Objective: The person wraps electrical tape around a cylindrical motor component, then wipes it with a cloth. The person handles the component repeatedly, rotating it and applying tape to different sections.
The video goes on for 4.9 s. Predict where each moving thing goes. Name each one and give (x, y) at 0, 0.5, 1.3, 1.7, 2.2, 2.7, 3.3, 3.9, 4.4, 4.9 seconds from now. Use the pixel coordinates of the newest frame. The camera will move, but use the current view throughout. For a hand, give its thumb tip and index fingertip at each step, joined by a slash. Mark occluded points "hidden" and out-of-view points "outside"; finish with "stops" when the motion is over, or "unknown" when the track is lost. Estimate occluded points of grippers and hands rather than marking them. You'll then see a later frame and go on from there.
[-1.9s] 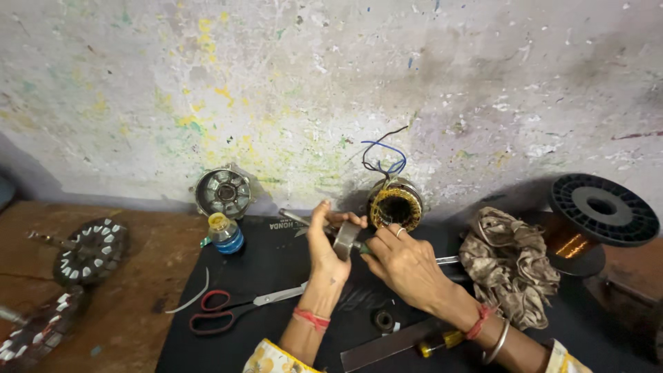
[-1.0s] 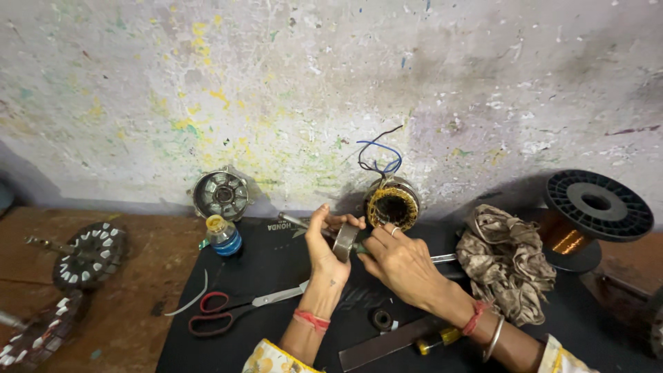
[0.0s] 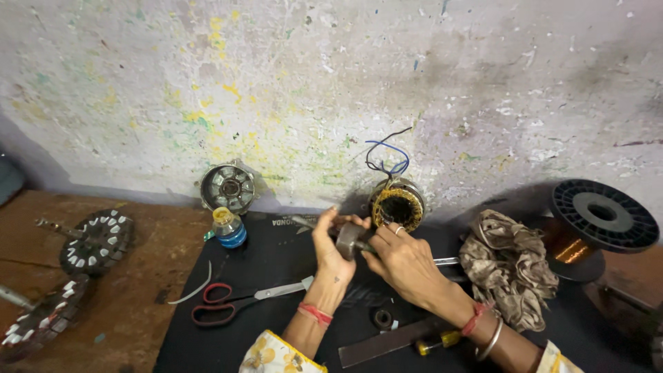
metal motor rotor with shaft: (350, 240) (355, 245) (346, 238) (359, 239) (351, 250) (347, 268) (359, 269) (362, 248) (358, 250) (360, 258)
brown and green sandpaper strip: (369, 249) (365, 266) (386, 266) (413, 224) (430, 182) (410, 203) (415, 203) (410, 230) (385, 253) (386, 262)
left hand: (335, 209)/(346, 219) (338, 210)/(351, 226) (325, 206)/(335, 219) (347, 218)/(362, 214) (357, 227)/(383, 218) (361, 262)/(393, 241) (371, 269)/(380, 266) (367, 255)/(367, 244) (374, 257)/(372, 252) (371, 232)/(359, 243)
right hand: (368, 258)/(376, 248) (366, 253)/(371, 259) (385, 243)/(395, 258) (428, 207)/(424, 222) (444, 198)/(444, 182) (425, 211)/(415, 197) (430, 213)/(424, 199) (415, 228)/(410, 213) (394, 256)/(386, 237) (391, 263)/(387, 250)

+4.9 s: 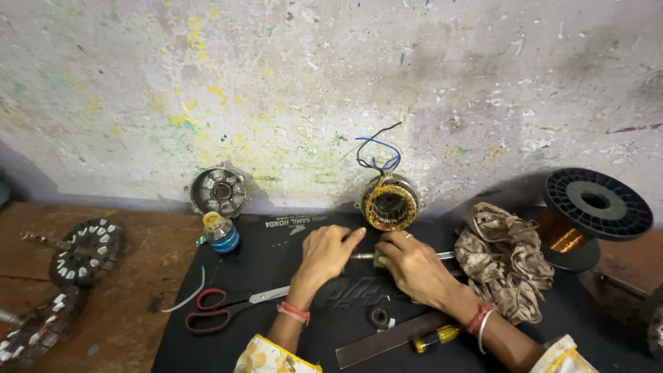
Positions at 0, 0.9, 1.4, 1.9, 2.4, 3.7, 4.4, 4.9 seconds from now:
metal motor rotor with shaft: (353, 256) (354, 260) (347, 257) (348, 254) (348, 255) (381, 260) stops
brown and green sandpaper strip: (379, 260) (376, 268) (374, 271) (387, 265) (386, 264) (403, 227) (403, 238) (412, 233)
left hand: (363, 230)/(351, 241) (357, 223)/(345, 237) (346, 222)/(342, 240) (344, 216)/(344, 239) (347, 218)/(348, 241) (374, 224)/(375, 226) (374, 223)/(383, 232) (336, 207)/(381, 200)
right hand: (384, 261)/(380, 248) (378, 273)/(375, 266) (376, 268)/(378, 258) (388, 258)/(381, 248) (381, 267)/(383, 252) (434, 206)/(397, 221) (423, 213)/(393, 225) (413, 228)/(413, 216)

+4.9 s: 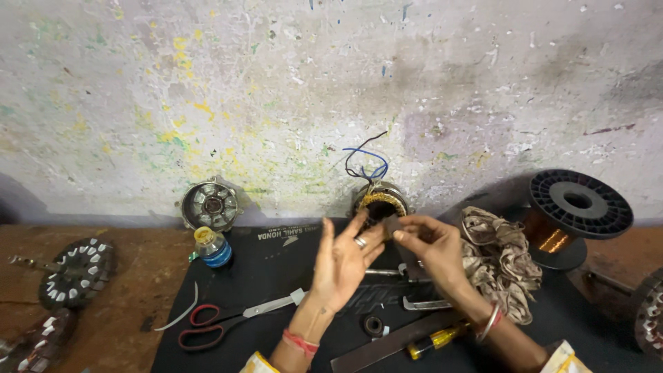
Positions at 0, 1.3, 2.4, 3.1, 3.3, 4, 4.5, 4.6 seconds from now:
metal motor rotor with shaft: (373, 271) (346, 259) (337, 261) (320, 253) (321, 253) (325, 252) (327, 251) (331, 253)
brown and green sandpaper strip: (400, 240) (379, 279) (375, 266) (358, 295) (358, 304) (346, 298) (353, 312) (343, 302)
left hand: (322, 219)/(368, 210) (362, 253)/(344, 247) (327, 239)/(336, 242) (313, 232)/(324, 235) (313, 237)/(329, 236) (318, 240)/(334, 237) stops
right hand: (400, 236)/(400, 223) (381, 282)/(381, 272) (375, 270)/(374, 256) (359, 277)/(358, 275) (361, 282)/(361, 291) (349, 282)/(354, 282) (357, 292)/(362, 283) (350, 283)/(355, 275)

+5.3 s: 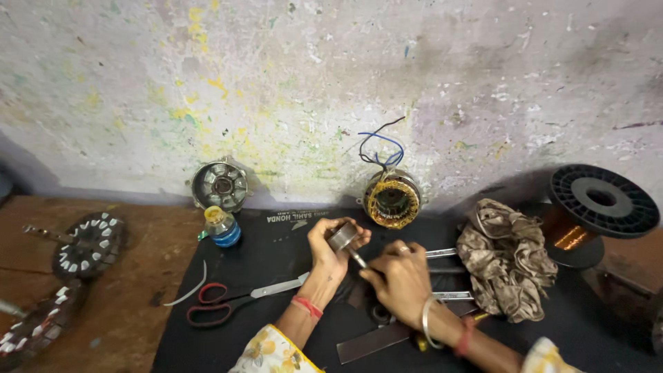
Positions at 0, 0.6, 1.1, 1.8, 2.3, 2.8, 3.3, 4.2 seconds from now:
metal motor rotor with shaft: (343, 237) (343, 240) (344, 240) (362, 255) (361, 254) (359, 255) (358, 257) (353, 253)
brown and green sandpaper strip: (358, 291) (363, 287) (359, 277) (381, 276) (374, 269) (370, 267) (367, 264) (380, 255)
left hand: (332, 220)/(350, 221) (334, 223)/(350, 225) (334, 224)/(348, 224) (366, 227)/(368, 229) (366, 234)/(360, 239) (359, 233)/(355, 235) (355, 232)/(360, 237) (343, 227)/(352, 234)
right hand: (362, 273)/(368, 267) (366, 276)/(374, 271) (362, 271)/(371, 267) (386, 263)/(391, 254) (373, 266)/(378, 259) (370, 268)/(372, 255) (370, 272)/(374, 260) (373, 264)/(382, 247)

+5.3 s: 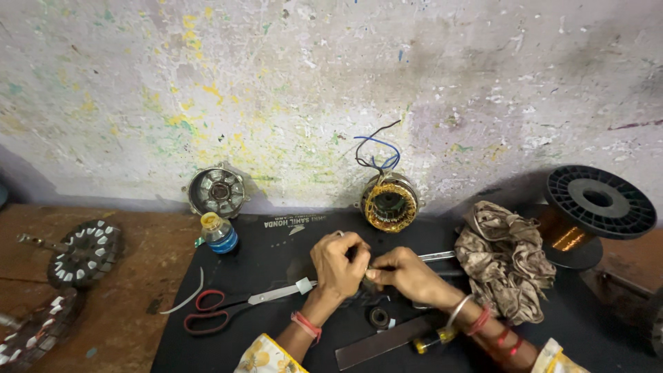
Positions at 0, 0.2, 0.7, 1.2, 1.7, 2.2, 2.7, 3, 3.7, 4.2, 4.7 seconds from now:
brown and green sandpaper strip: (373, 284) (365, 263) (366, 266) (363, 265) (366, 267) (366, 273) (366, 275) (362, 289) (368, 275) (367, 271) (365, 285)
left hand: (361, 243)/(359, 247) (351, 230)/(350, 238) (352, 230)/(352, 240) (348, 229)/(350, 239) (356, 234)/(354, 238) (357, 230)/(356, 239) (358, 234)/(357, 239) (356, 234)/(358, 240) (355, 229)/(356, 242) (351, 228)/(353, 241) (356, 231)/(356, 240)
right hand: (365, 276)/(372, 275) (368, 273)/(370, 261) (370, 275)/(373, 263) (369, 275)/(371, 261) (369, 277)/(374, 265) (370, 277)/(378, 269) (370, 277)/(378, 269) (364, 273)/(372, 275) (370, 279)/(376, 270) stops

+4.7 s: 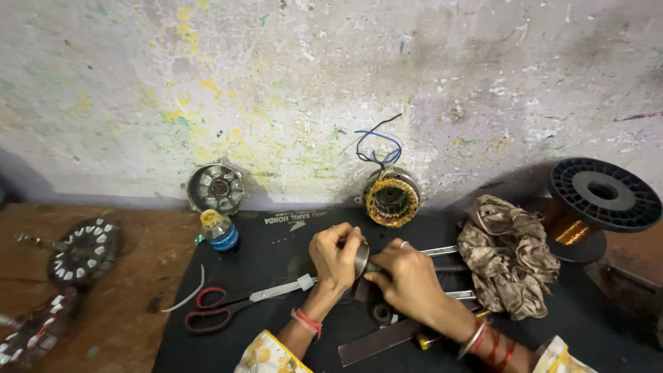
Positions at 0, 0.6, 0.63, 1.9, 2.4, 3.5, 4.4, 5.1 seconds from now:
brown and green sandpaper strip: (366, 283) (364, 275) (363, 277) (372, 266) (371, 269) (376, 298) (376, 280) (361, 275)
left hand: (357, 229)/(357, 238) (353, 225)/(356, 237) (354, 227)/(357, 238) (367, 231)/(366, 244) (364, 236)/(364, 244) (370, 255)/(372, 253) (342, 221)/(355, 241) (345, 223)/(352, 238)
right hand: (371, 278)/(377, 267) (368, 276)/(375, 267) (368, 275)/(375, 268) (370, 274)/(378, 270) (368, 276)/(380, 276) (373, 273)/(376, 286) (362, 290)/(365, 274) (363, 270)/(371, 253)

